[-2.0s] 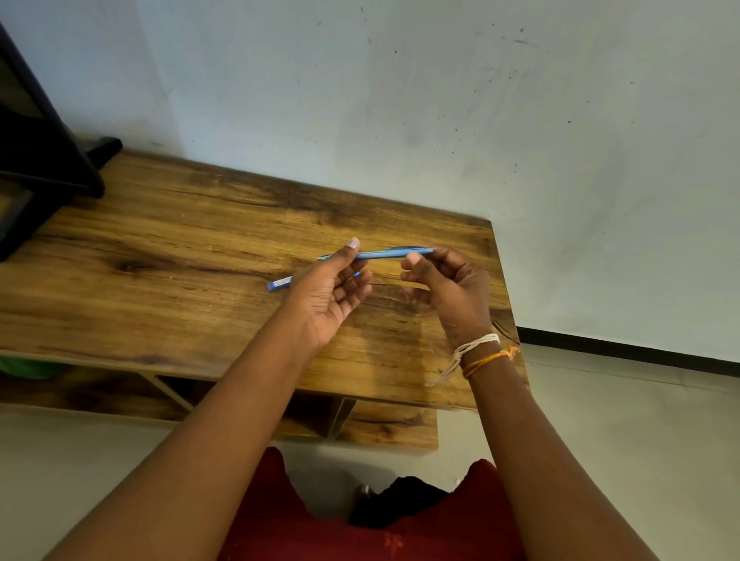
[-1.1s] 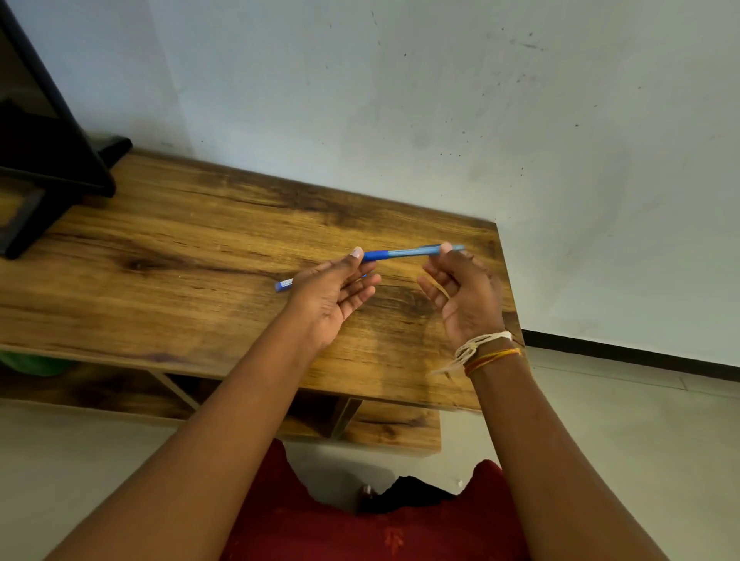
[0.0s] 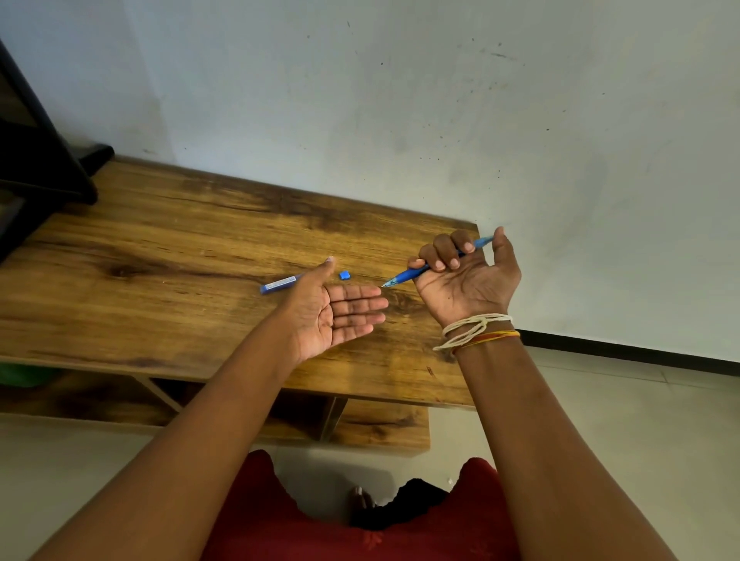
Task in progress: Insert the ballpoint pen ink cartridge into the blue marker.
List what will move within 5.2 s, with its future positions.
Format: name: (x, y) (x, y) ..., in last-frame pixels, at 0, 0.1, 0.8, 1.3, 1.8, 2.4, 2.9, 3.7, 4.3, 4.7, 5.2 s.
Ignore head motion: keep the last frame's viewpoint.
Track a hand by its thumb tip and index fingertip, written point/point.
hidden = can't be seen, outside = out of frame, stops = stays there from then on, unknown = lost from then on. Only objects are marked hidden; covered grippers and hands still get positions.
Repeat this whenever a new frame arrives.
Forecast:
right hand: (493, 228)/(466, 253) (491, 229)/(467, 253) (480, 213)/(459, 246) (475, 222)/(454, 251) (475, 225)/(456, 251) (478, 227)/(456, 255) (472, 223)/(452, 253) (477, 228)/(458, 258) (480, 234)/(463, 261) stops

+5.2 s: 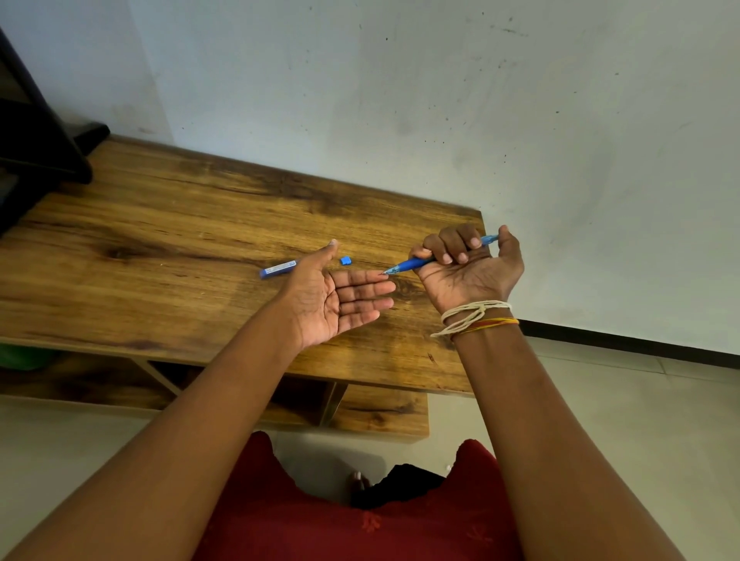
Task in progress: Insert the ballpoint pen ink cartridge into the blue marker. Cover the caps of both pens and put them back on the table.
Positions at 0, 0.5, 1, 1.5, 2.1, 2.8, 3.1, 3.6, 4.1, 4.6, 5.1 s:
blue mechanical pencil: (442, 254) (440, 261) (399, 253) (398, 266) (399, 266) hidden hidden hidden hidden hidden hidden
clear refill tube with white label: (283, 267) (283, 267) (283, 267) (285, 261) (280, 270) (304, 247) (308, 248) (309, 250) (309, 256) (303, 260) (303, 258)
small blue cap: (345, 260) (345, 260) (345, 260) (345, 260) (346, 249) (347, 233) (346, 238) (344, 246) (342, 254) stops
left hand: (340, 244)/(389, 285) (344, 256)/(375, 285) (334, 270)/(347, 272) (295, 256)/(303, 257) (287, 271)/(286, 262) (314, 253)/(314, 243) (313, 256)/(315, 245) (311, 256)/(314, 246) (310, 263)/(312, 252) (304, 266)/(306, 256) (304, 265)/(305, 254)
right hand: (497, 224)/(471, 249) (465, 227)/(453, 236) (404, 260)/(406, 257) (387, 259)/(402, 248) (347, 256)/(349, 259) (351, 230)/(349, 228) (344, 237)/(343, 232) (348, 241)/(343, 236) (347, 256)/(346, 244) (340, 262)/(338, 253) (345, 261)/(336, 248)

